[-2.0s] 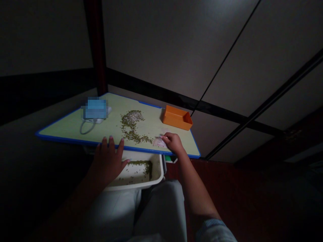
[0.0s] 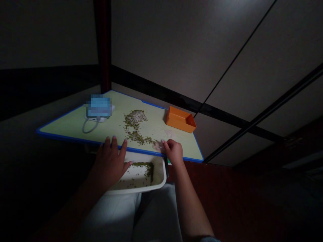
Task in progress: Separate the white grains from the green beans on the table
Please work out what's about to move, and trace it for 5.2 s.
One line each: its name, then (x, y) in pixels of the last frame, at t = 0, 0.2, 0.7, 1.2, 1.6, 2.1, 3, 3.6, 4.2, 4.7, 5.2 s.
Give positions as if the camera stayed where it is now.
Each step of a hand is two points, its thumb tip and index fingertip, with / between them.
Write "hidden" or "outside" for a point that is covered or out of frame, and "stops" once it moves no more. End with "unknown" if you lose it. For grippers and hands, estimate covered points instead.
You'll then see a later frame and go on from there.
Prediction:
clear plastic scraper: (159, 145) (161, 145) (161, 144) (162, 144) (162, 143) (163, 143) (165, 134) (178, 132) (181, 135) (149, 126) (146, 133)
right hand: (163, 141)/(166, 149) (165, 140)/(168, 149) (166, 139)/(168, 148) (166, 139)/(167, 147) (166, 138)/(167, 145) (168, 137)/(168, 144) (169, 131)/(172, 135) (183, 127)/(182, 134) (186, 129)/(184, 136) (151, 123)/(153, 125) (147, 129)/(150, 130)

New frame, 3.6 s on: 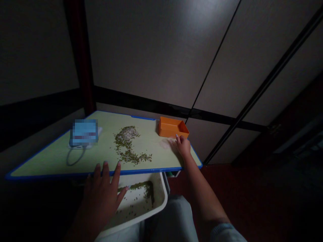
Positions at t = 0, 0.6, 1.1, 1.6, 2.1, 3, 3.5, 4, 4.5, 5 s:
clear plastic scraper: (173, 142) (177, 144) (142, 142) (141, 150) (150, 154) (166, 156) (165, 153) (158, 153) (163, 157) (165, 161)
left hand: (122, 184)/(118, 166) (122, 183)/(117, 165) (121, 184)/(115, 165) (120, 183)/(115, 164) (122, 183)/(118, 163) (125, 181)/(117, 163) (125, 181)/(117, 163) (127, 180)/(119, 162) stops
right hand: (177, 136)/(177, 143) (180, 137)/(180, 145) (144, 138)/(147, 139) (141, 145)/(144, 145) (151, 149)/(154, 149) (169, 151)/(172, 157) (170, 148)/(171, 154) (160, 148)/(163, 151) (164, 151)/(166, 156) (164, 155)/(168, 161)

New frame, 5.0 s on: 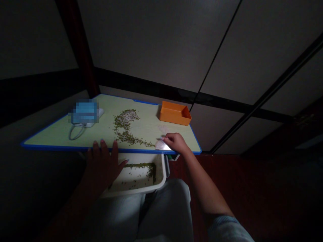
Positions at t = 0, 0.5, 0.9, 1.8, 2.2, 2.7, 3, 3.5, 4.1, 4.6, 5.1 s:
right hand: (162, 139)/(166, 144) (164, 136)/(166, 142) (160, 135)/(164, 142) (160, 138)/(167, 143) (161, 137)/(166, 143) (160, 138)/(166, 144) (160, 137)/(165, 143) (164, 134)/(168, 141) (166, 133)/(170, 140) (163, 135)/(167, 142) (161, 137)/(166, 143)

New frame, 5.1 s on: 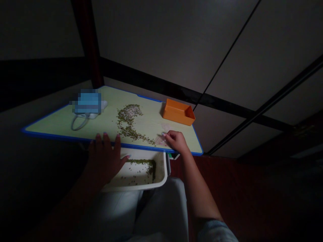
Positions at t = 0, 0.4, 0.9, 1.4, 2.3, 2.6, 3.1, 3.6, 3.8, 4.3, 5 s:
clear plastic scraper: (161, 140) (161, 138) (161, 138) (159, 138) (159, 138) (156, 139) (155, 140) (154, 140) (154, 140) (152, 141) (155, 137)
right hand: (164, 135)/(168, 141) (164, 133)/(167, 140) (164, 133)/(166, 138) (163, 133)/(166, 138) (161, 134)/(164, 138) (159, 134)/(163, 139) (159, 135)/(162, 139) (157, 135)/(161, 139) (157, 135)/(161, 139) (154, 136)/(158, 140) (160, 132)/(164, 139)

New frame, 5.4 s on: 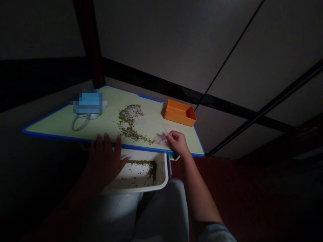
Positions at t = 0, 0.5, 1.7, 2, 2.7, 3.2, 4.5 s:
clear plastic scraper: (160, 139) (161, 138) (160, 137) (163, 136) (168, 129) (161, 133) (160, 138)
right hand: (165, 133)/(169, 141) (164, 133)/(167, 140) (165, 131)/(167, 139) (168, 132)/(169, 139) (172, 125)/(174, 130) (166, 128)/(168, 133) (163, 133)/(166, 137)

